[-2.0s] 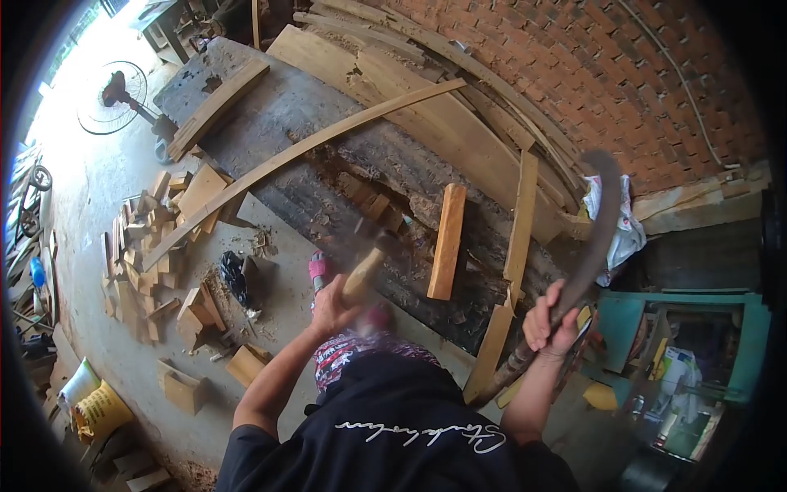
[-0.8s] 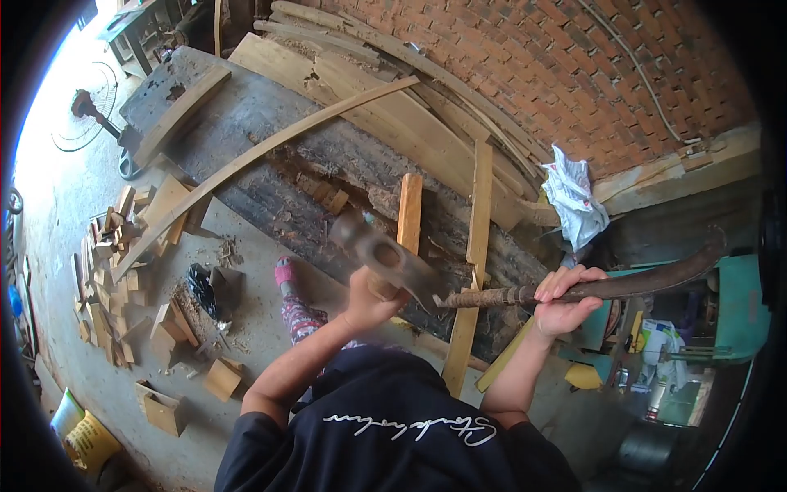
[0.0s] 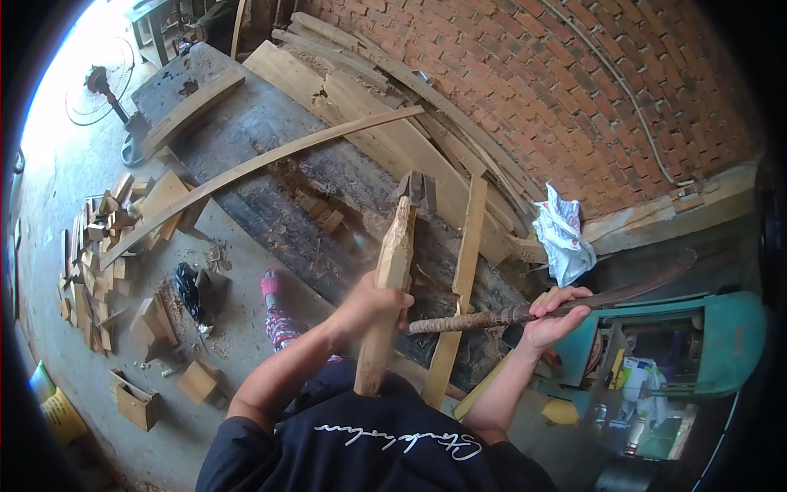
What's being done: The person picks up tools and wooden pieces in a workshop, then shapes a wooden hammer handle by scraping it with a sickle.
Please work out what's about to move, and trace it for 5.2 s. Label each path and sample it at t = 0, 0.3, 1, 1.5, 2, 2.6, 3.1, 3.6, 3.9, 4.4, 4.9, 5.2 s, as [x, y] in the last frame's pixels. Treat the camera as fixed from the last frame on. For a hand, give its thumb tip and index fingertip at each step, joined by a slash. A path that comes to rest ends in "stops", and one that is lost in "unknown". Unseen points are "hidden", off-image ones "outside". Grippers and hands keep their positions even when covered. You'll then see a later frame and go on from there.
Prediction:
claw hammer with wooden handle: [391, 273] [398, 268] [402, 260] [407, 256] [413, 254] [430, 255] [429, 268] [418, 282] [431, 292] [410, 295] [320, 293] [315, 302]
long-handled curved sickle: [563, 306] [568, 309] [570, 306] [573, 303] [576, 307] [577, 309] [578, 313] [575, 321] [575, 319] [577, 316] [574, 317] [564, 313]
left hand: [410, 298]/[408, 288] [391, 285]/[405, 293] [372, 269]/[387, 295] [377, 265]/[390, 292] [432, 285]/[429, 276] [429, 290]/[411, 259] [432, 294]/[421, 255] [400, 296]/[413, 264] [410, 292]/[422, 278] [407, 315]/[409, 286] [338, 314]/[334, 298] [330, 306]/[325, 308]
right hand: [591, 312]/[573, 288] [592, 317]/[576, 291] [585, 318]/[569, 289] [585, 313]/[572, 285] [586, 318]/[573, 289] [588, 316]/[576, 291] [590, 321]/[579, 297] [590, 328]/[577, 304] [584, 327]/[573, 303] [576, 322]/[569, 303] [576, 327]/[568, 306] [568, 322]/[560, 296]

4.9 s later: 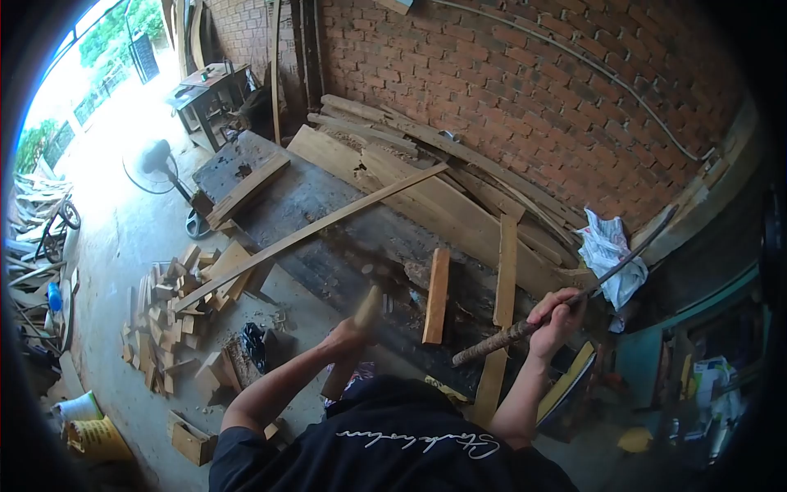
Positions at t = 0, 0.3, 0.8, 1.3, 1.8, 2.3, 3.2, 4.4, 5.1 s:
claw hammer with wooden handle: [360, 322] [357, 331] [361, 318] [348, 298] [363, 290] [373, 283] [365, 280] [368, 271] [371, 269]
long-handled curved sickle: [566, 303] [554, 300] [507, 261] [468, 303] [460, 316] [448, 301] [380, 315] [368, 309] [370, 311]
left hand: [375, 338]/[374, 328] [368, 333]/[367, 337] [369, 315]/[368, 321] [338, 295]/[338, 292] [357, 279]/[352, 278] [362, 272]/[365, 264] [353, 275]/[349, 269] [358, 255]/[353, 251] [361, 255]/[358, 251]
right hand: [565, 309]/[562, 295] [553, 305]/[551, 287] [496, 268]/[502, 253] [485, 282]/[449, 292] [458, 315]/[457, 304] [446, 307]/[451, 306] [371, 327]/[379, 326] [367, 319]/[372, 315] [371, 318]/[375, 315]

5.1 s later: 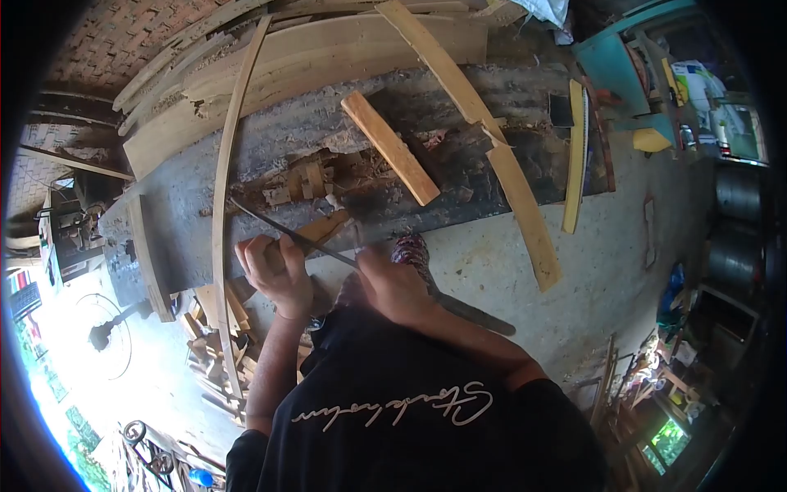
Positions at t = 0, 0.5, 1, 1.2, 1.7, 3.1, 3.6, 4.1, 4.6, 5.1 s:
claw hammer with wooden handle: [307, 239] [309, 233] [310, 234] [315, 234] [307, 250] [322, 263] [324, 270] [331, 267] [333, 273] [337, 277]
long-handled curved sickle: [354, 264] [375, 237] [374, 240] [371, 251] [364, 242] [374, 245] [371, 257] [371, 290] [381, 268] [375, 273]
left hand: [282, 238]/[273, 239] [285, 234]/[273, 236] [284, 238]/[274, 240] [281, 238]/[271, 240] [277, 264]/[268, 261] [302, 273]/[288, 272] [302, 279]/[290, 281] [306, 287]/[280, 281] [312, 283]/[289, 277] [325, 287]/[302, 281]
right hand: [363, 268]/[363, 261] [381, 249]/[385, 242] [384, 255]/[391, 250] [373, 265]/[378, 258] [371, 254]/[373, 248] [379, 255]/[384, 249] [379, 266]/[384, 259] [377, 297]/[384, 291] [386, 281]/[391, 273] [384, 289]/[391, 284]

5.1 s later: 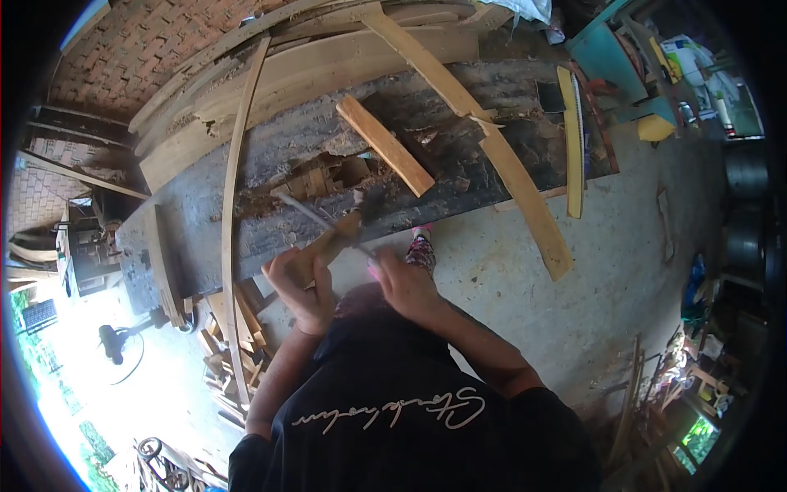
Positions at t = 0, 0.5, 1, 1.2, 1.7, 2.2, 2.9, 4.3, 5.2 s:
claw hammer with wooden handle: [323, 248] [324, 245] [325, 243] [326, 238] [317, 233] [311, 237] [285, 220] [292, 249] [308, 242]
long-handled curved sickle: [366, 253] [367, 266] [378, 237] [372, 257] [382, 237] [376, 234] [393, 234] [355, 248] [354, 271]
left hand: [312, 260]/[289, 251] [313, 260]/[289, 250] [315, 254]/[292, 244] [312, 252]/[290, 242] [292, 243]/[267, 237] [289, 247]/[264, 240] [253, 218]/[243, 203] [265, 256]/[261, 249] [281, 250]/[275, 244]
right hand: [376, 270]/[384, 264] [369, 272]/[376, 268] [381, 245]/[386, 243] [374, 262]/[380, 259] [384, 247]/[388, 241] [378, 243]/[385, 237] [399, 249]/[405, 244] [362, 261]/[369, 257] [361, 279]/[362, 270]

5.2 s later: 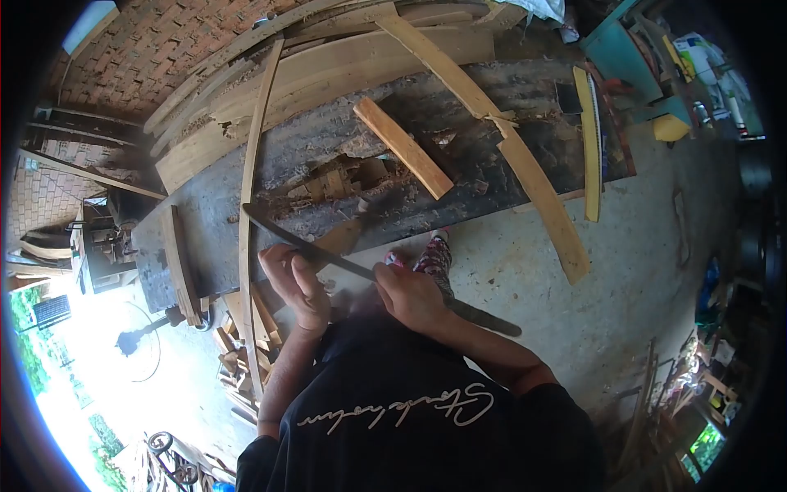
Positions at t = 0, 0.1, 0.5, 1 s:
long-handled curved sickle: [373, 276] [380, 260] [373, 274] [391, 249]
left hand: [299, 256]/[293, 249] [296, 254]/[291, 249] [282, 242]/[282, 237] [325, 234]/[291, 220]
right hand: [380, 284]/[380, 275] [386, 268]/[390, 262] [377, 283]/[384, 278] [395, 262]/[401, 253]

